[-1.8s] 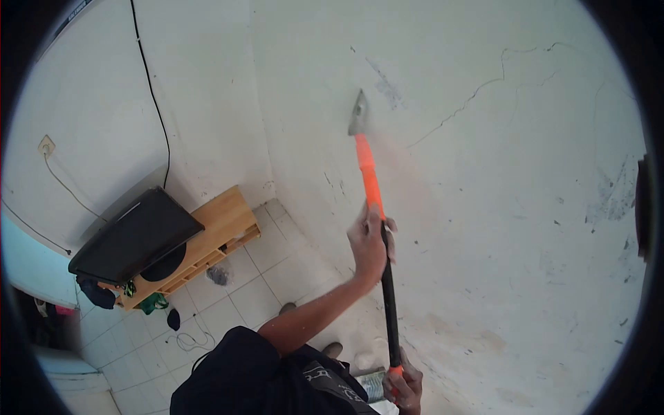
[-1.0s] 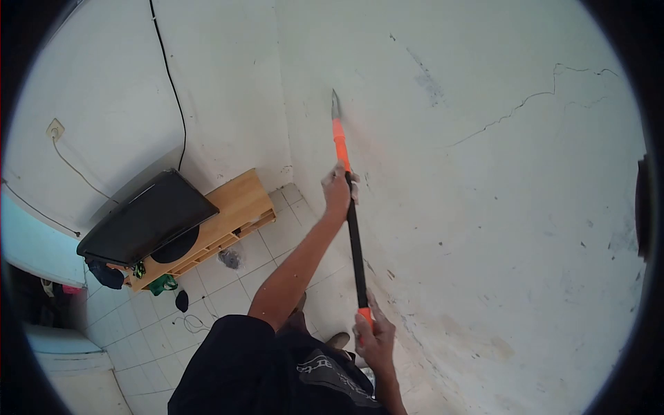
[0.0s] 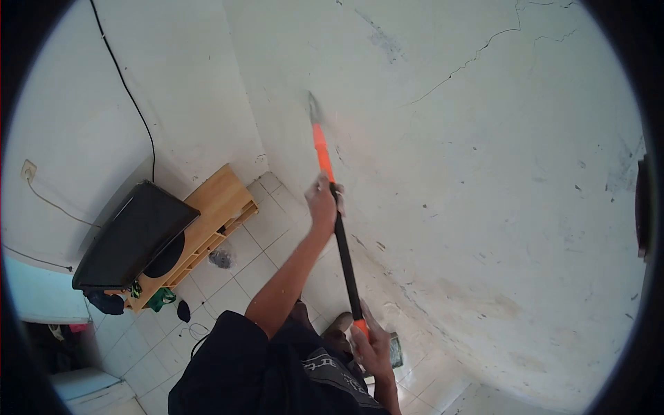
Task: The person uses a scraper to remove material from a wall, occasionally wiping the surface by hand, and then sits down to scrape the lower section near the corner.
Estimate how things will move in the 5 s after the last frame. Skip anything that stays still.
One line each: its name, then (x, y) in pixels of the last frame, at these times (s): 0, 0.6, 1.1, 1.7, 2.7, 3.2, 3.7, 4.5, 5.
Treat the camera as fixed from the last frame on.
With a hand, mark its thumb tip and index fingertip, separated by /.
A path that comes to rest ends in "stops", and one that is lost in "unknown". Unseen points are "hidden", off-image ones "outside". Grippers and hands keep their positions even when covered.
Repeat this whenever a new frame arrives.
long orange and black scraper: (341, 230) (371, 266) (365, 261) (368, 260) (410, 304) (351, 259) (389, 303) (405, 316) (390, 323)
left hand: (322, 171)/(334, 185) (360, 208)/(370, 222) (353, 201)/(362, 216) (353, 203)/(363, 215) (395, 255)/(405, 262) (336, 212)/(347, 227) (375, 255)/(383, 270) (389, 269)/(398, 284) (385, 279)/(388, 291)
right hand: (354, 328)/(361, 305) (376, 361)/(385, 338) (372, 353)/(380, 328) (379, 349)/(384, 327) (421, 384)/(427, 366) (364, 328)/(370, 311) (397, 375)/(405, 357) (417, 387)/(425, 368) (388, 397)/(399, 382)

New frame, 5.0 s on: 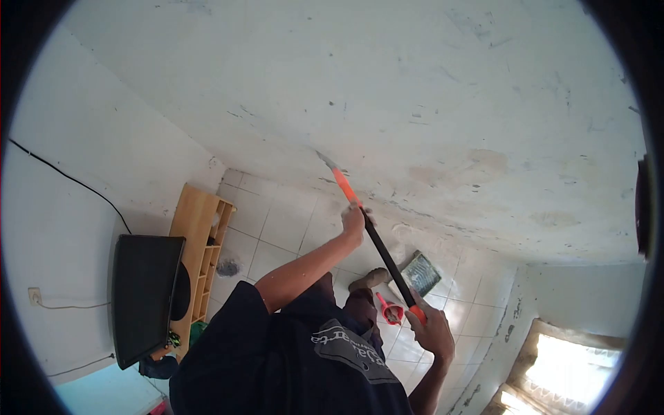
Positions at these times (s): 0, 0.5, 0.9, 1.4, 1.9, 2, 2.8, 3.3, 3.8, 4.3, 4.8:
long orange and black scraper: (373, 236) (355, 300) (346, 318) (285, 284) (195, 197) (190, 179) (187, 133) (215, 149) (224, 151) (247, 170) (260, 178)
left hand: (350, 196)/(361, 207) (348, 278)/(348, 280) (290, 241)/(293, 236) (189, 314)/(215, 304) (116, 238)/(124, 236) (104, 218)/(113, 218) (93, 136)/(101, 144) (132, 155)/(133, 162) (149, 146)/(160, 156) (181, 182)/(182, 182) (204, 191)/(201, 193)
right hand: (408, 315)/(415, 294) (349, 313)/(356, 310) (339, 322)/(336, 323) (298, 279)/(297, 280) (219, 179)/(222, 178) (227, 167)/(230, 166) (229, 131)/(227, 132) (249, 148)/(248, 147) (258, 147)/(256, 150) (276, 167)/(277, 166) (280, 173)/(278, 173)

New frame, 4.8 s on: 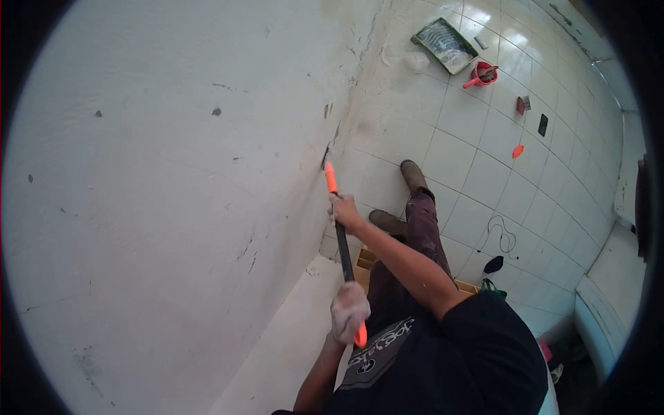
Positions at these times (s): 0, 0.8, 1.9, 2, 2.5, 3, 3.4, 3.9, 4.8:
long orange and black scraper: (339, 226) (332, 229) (358, 222) (361, 225) (361, 223) (367, 225) (369, 203) (366, 188) (375, 149)
left hand: (363, 317)/(363, 316) (343, 318)/(352, 323) (419, 328)/(408, 334) (436, 333)/(423, 342) (407, 314)/(403, 329) (430, 328)/(422, 333) (415, 279)/(411, 293) (418, 252)/(415, 268) (420, 206)/(419, 218)
right hand: (329, 196)/(329, 199) (320, 193)/(321, 196) (334, 185)/(335, 188) (337, 188)/(338, 191) (333, 178)/(333, 181) (337, 188)/(340, 190) (343, 168)/(344, 171) (344, 168)/(345, 170) (355, 141)/(355, 144)

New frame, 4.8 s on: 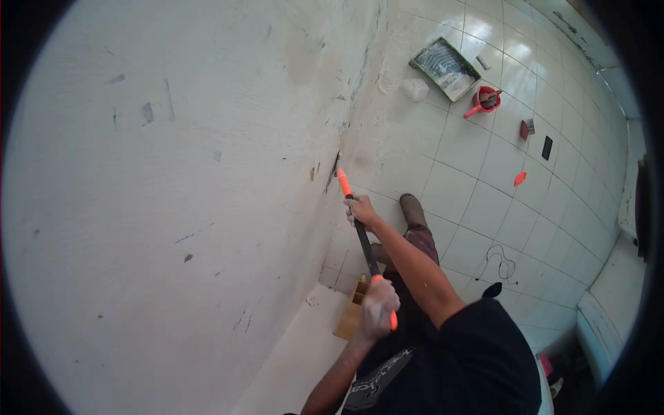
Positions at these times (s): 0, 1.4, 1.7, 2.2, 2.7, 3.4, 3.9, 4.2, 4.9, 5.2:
long orange and black scraper: (359, 224) (376, 173) (378, 175) (367, 217) (368, 211) (364, 204) (367, 228) (362, 239) (365, 241) (357, 245)
left hand: (394, 299)/(392, 307) (415, 234)/(415, 244) (425, 251)/(425, 263) (423, 332)/(418, 344) (403, 289)/(404, 305) (398, 269)/(401, 286) (377, 311)/(364, 285) (364, 304)/(362, 298) (374, 300)/(379, 309) (368, 302)/(373, 305)
right hand: (343, 204)/(344, 205) (355, 156)/(355, 158) (356, 160)/(357, 161) (344, 183)/(343, 184) (346, 185)/(347, 185) (347, 182)/(348, 184) (357, 204)/(360, 198) (358, 201)/(359, 198) (358, 206)/(365, 193) (349, 210)/(355, 199)

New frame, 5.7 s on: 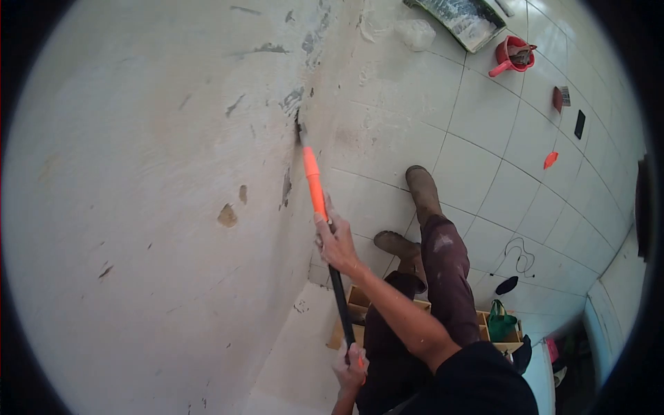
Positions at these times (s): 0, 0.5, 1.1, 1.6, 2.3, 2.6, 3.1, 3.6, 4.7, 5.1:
long orange and black scraper: (333, 264) (342, 222) (344, 206) (337, 229) (359, 201) (355, 127) (421, 292) (400, 331) (382, 91) (385, 101)
left hand: (353, 345)/(360, 349) (357, 313)/(365, 325) (362, 302)/(369, 314) (359, 332)/(368, 343) (390, 329)/(399, 341) (379, 292)/(389, 313) (373, 407)/(367, 373) outside (403, 161)/(391, 149) (406, 171)/(393, 159)
right hand: (316, 215)/(327, 192) (325, 177)/(335, 157) (329, 148)/(338, 132) (320, 173)/(331, 150) (330, 128)/(338, 108) (326, 65)/(337, 53) (436, 213)/(433, 197) (425, 215)/(424, 183) (366, 47)/(363, 38) (367, 56)/(366, 43)

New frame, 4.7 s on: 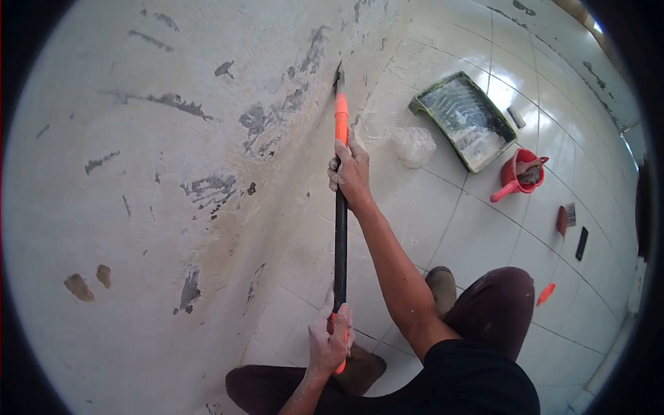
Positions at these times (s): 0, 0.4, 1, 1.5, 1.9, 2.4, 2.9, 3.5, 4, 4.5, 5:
long orange and black scraper: (341, 207) (341, 221) (367, 169) (369, 172) (357, 205) (368, 211) (361, 217) (362, 216) (349, 242) (359, 219) (358, 204)
left hand: (345, 310)/(336, 288) (346, 323)/(335, 302) (374, 262)/(378, 271) (377, 260)/(380, 280) (367, 304)/(371, 303) (385, 309)/(379, 293) (375, 315)/(377, 310) (379, 311)/(383, 320) (370, 341)/(362, 324) (378, 320)/(366, 301) (371, 309)/(362, 291)
right hand: (337, 143)/(340, 134) (334, 156)/(341, 139) (359, 113)/(355, 110) (357, 122)/(357, 115) (344, 147)/(351, 135) (352, 148)/(352, 149) (347, 156)/(351, 142) (345, 152)/(346, 145) (335, 171)/(342, 156) (345, 156)/(353, 139) (342, 146)/(350, 132)

